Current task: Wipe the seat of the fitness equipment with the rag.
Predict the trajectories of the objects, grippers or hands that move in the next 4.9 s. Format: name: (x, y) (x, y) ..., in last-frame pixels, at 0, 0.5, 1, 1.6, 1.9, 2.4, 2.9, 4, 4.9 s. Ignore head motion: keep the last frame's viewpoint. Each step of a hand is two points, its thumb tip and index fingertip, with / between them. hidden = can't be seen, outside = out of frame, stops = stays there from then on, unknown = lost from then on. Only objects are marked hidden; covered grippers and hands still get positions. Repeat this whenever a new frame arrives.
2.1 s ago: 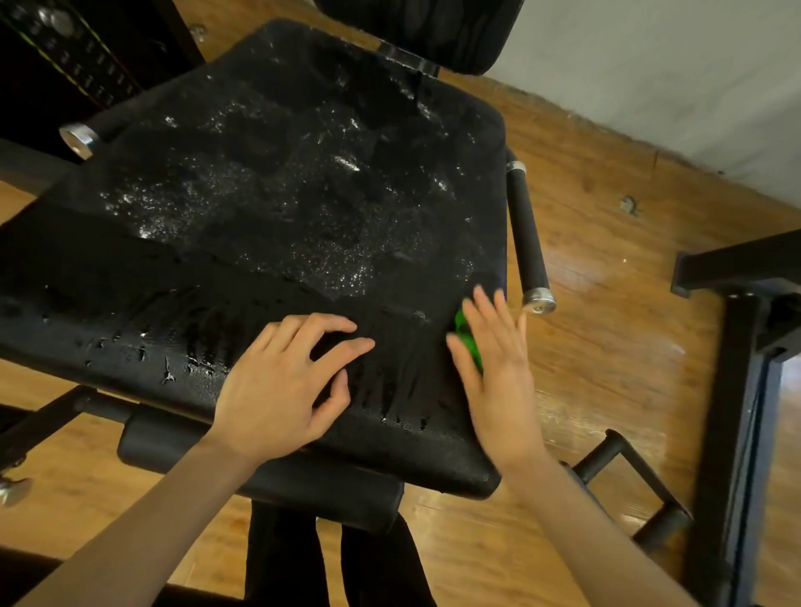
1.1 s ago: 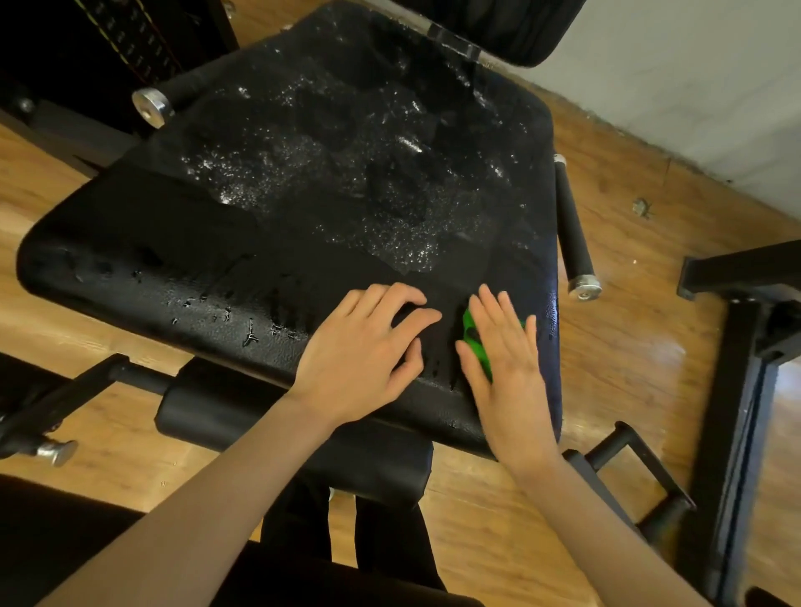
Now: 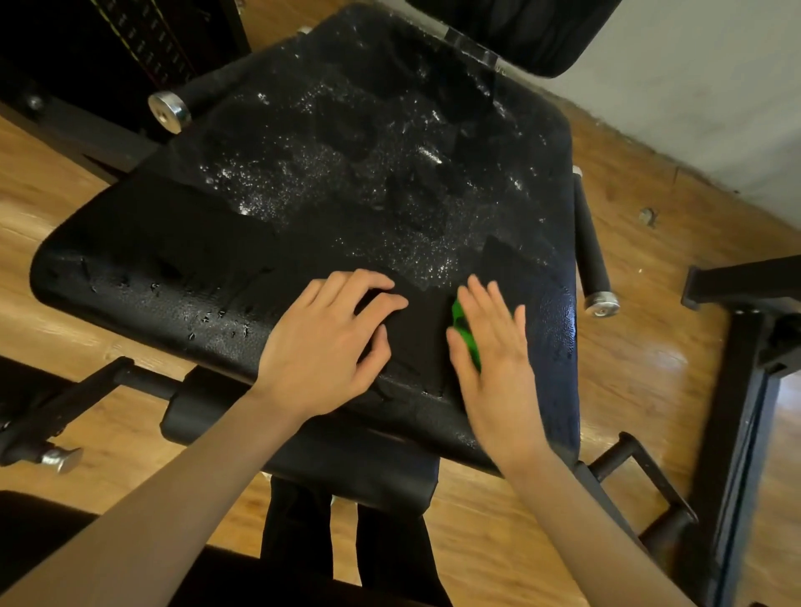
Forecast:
green rag: (467, 332) (466, 266) (444, 287) (447, 243) (427, 271) (412, 261) (386, 290) (360, 249) (329, 252)
left hand: (381, 324)/(393, 300) (380, 327)/(393, 301) (380, 326)/(390, 300) (377, 321)/(390, 298) (309, 292)/(324, 266) (307, 293)/(322, 267) (307, 295)/(321, 267) (305, 296)/(317, 272) (256, 283)/(267, 258)
right hand: (452, 330)/(461, 283) (452, 262)/(466, 222) (429, 285)/(440, 238) (434, 243)/(446, 205) (416, 270)/(431, 226) (397, 258)/(411, 215) (359, 286)/(370, 239) (348, 251)/(361, 213) (314, 257)/(323, 209)

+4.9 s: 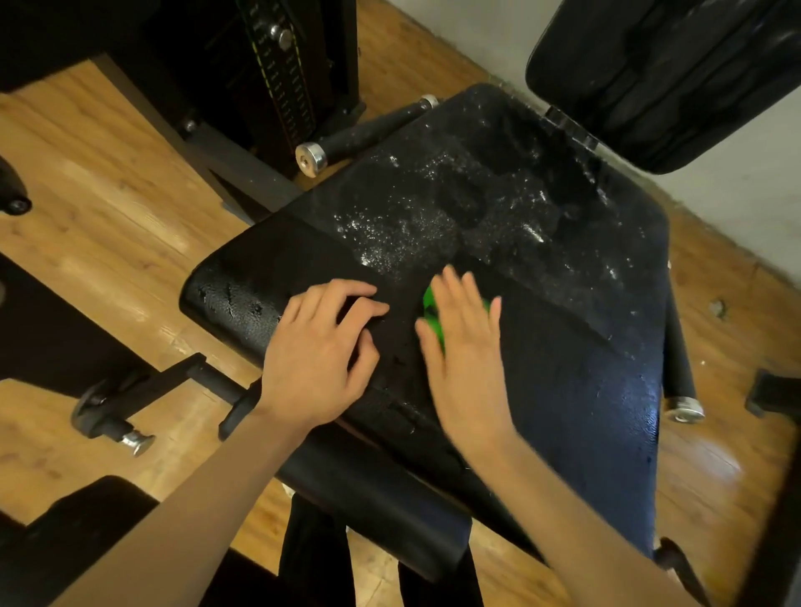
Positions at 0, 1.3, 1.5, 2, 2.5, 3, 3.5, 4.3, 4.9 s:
green rag: (434, 314) (426, 241) (391, 298) (403, 230) (353, 294) (378, 218) (337, 249) (315, 232) (328, 234)
left hand: (366, 331)/(376, 307) (317, 294)/(325, 268) (317, 296)/(324, 272) (318, 300)/(325, 272) (316, 297)/(325, 272) (319, 296)/(322, 270) (302, 281)/(304, 252) (294, 280)/(293, 249) (294, 284)/(288, 260)
right hand: (421, 317)/(436, 272) (413, 244)/(431, 210) (377, 306)/(388, 258) (389, 231)/(408, 194) (339, 303)/(347, 253) (363, 218)/(377, 178) (326, 250)/(334, 201) (302, 235)/(301, 188) (316, 244)/(298, 201)

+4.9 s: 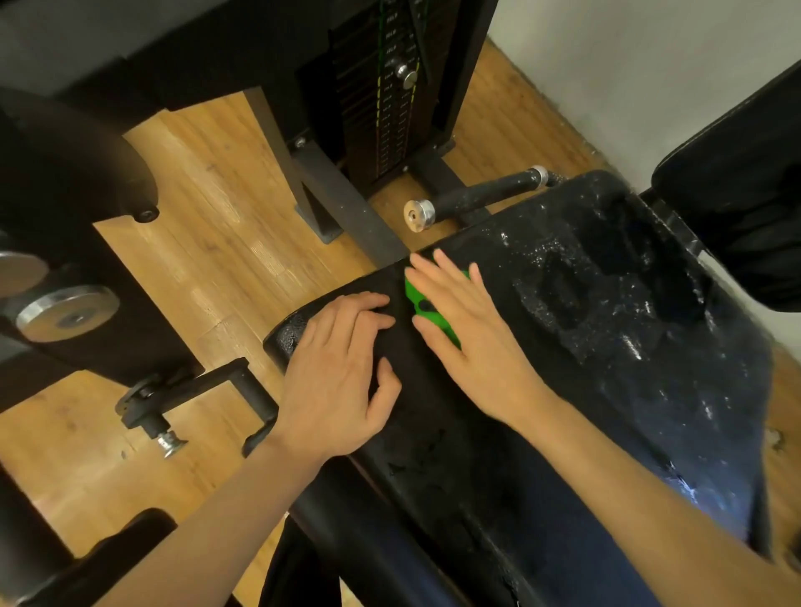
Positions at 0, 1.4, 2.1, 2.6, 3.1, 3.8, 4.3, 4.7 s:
green rag: (431, 309) (469, 229) (488, 240) (489, 307) (536, 263) (551, 325) (572, 324) (582, 356)
left hand: (386, 355)/(382, 323) (421, 320)/(427, 287) (432, 325)/(443, 293) (431, 324)/(444, 291) (468, 346)/(482, 306) (490, 362)/(504, 325) (496, 372)/(515, 345) (532, 403)/(541, 361)
right hand: (417, 317)/(409, 267) (462, 230)/(478, 194) (481, 237)/(498, 205) (475, 310)/(493, 268) (526, 260)/(546, 231) (541, 324)/(562, 287) (560, 322)/(583, 292) (569, 358)/(590, 321)

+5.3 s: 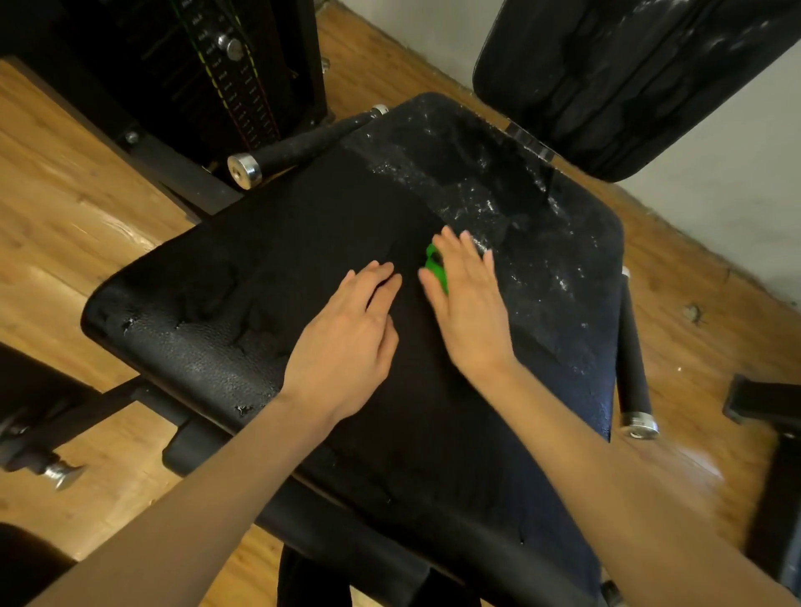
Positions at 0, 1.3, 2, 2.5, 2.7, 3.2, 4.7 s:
green rag: (437, 268) (466, 313) (510, 294) (509, 346) (524, 320) (536, 337) (568, 370)
left hand: (387, 316)/(392, 275) (409, 340)/(426, 300) (429, 350)/(445, 316) (455, 356)/(446, 326) (457, 353)/(449, 324) (476, 370)/(477, 345) (497, 372)/(496, 347)
right hand: (423, 269)/(438, 231) (455, 309)/(474, 272) (497, 292)/(512, 264) (496, 341)/(506, 303) (506, 319)/(514, 282) (521, 332)/(529, 294) (552, 368)/(563, 326)

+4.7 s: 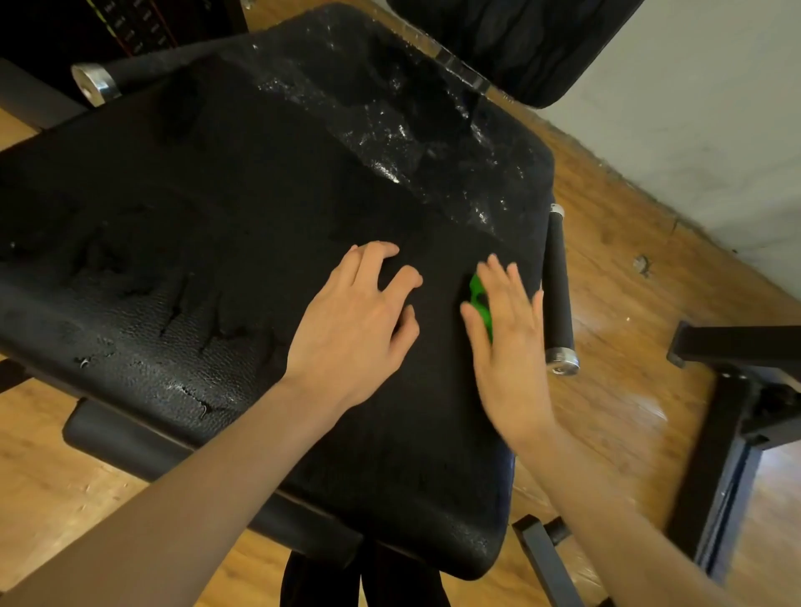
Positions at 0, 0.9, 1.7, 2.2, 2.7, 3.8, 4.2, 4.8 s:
green rag: (482, 304) (515, 320) (513, 258) (527, 205) (481, 252) (452, 217) (427, 233) (436, 158)
left hand: (403, 310)/(404, 283) (415, 321)/(424, 297) (415, 267)/(419, 240) (414, 268)/(419, 241) (413, 265)/(414, 231) (405, 252)/(389, 211) (403, 251)/(388, 209) (347, 200)/(334, 169)
right hand: (464, 303)/(477, 258) (498, 314)/(503, 272) (498, 254)/(503, 218) (515, 200)/(524, 175) (471, 256)/(481, 211) (438, 222)/(442, 178) (418, 240)/(414, 192) (423, 160)/(433, 123)

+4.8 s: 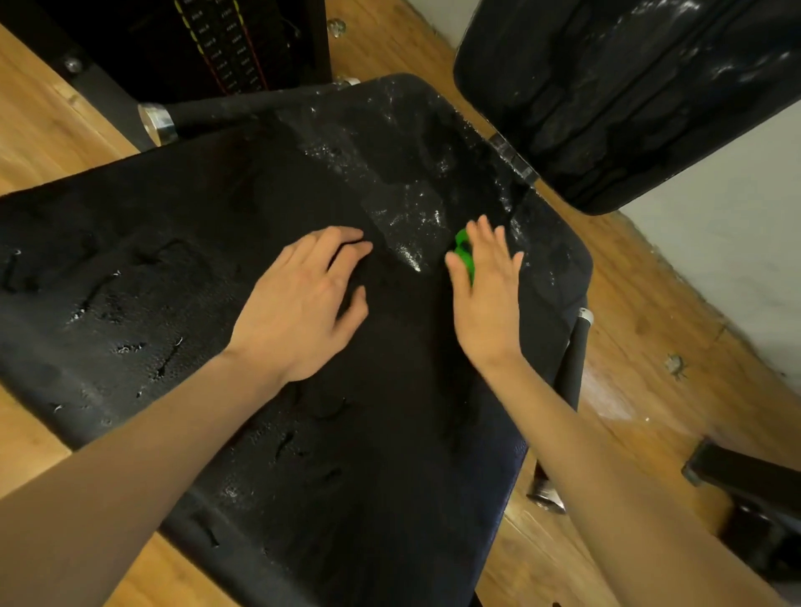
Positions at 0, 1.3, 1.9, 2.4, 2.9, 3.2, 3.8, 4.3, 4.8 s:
green rag: (466, 253) (394, 281) (424, 226) (376, 241) (377, 205) (355, 221) (347, 189) (325, 188) (345, 130)
left hand: (361, 287)/(359, 247) (351, 286)/(360, 247) (334, 263)/(340, 229) (320, 247)/(324, 212) (320, 247)/(324, 212) (321, 246)/(322, 209) (279, 209)/(273, 162) (279, 204)/(273, 167) (276, 202)/(275, 167)
right hand: (451, 254)/(470, 217) (380, 287)/(394, 237) (408, 223)/(433, 186) (365, 248)/(375, 200) (369, 213)/(381, 168) (350, 232)/(357, 183) (340, 201)/(352, 152) (320, 199)/(328, 149) (338, 136)/(354, 96)

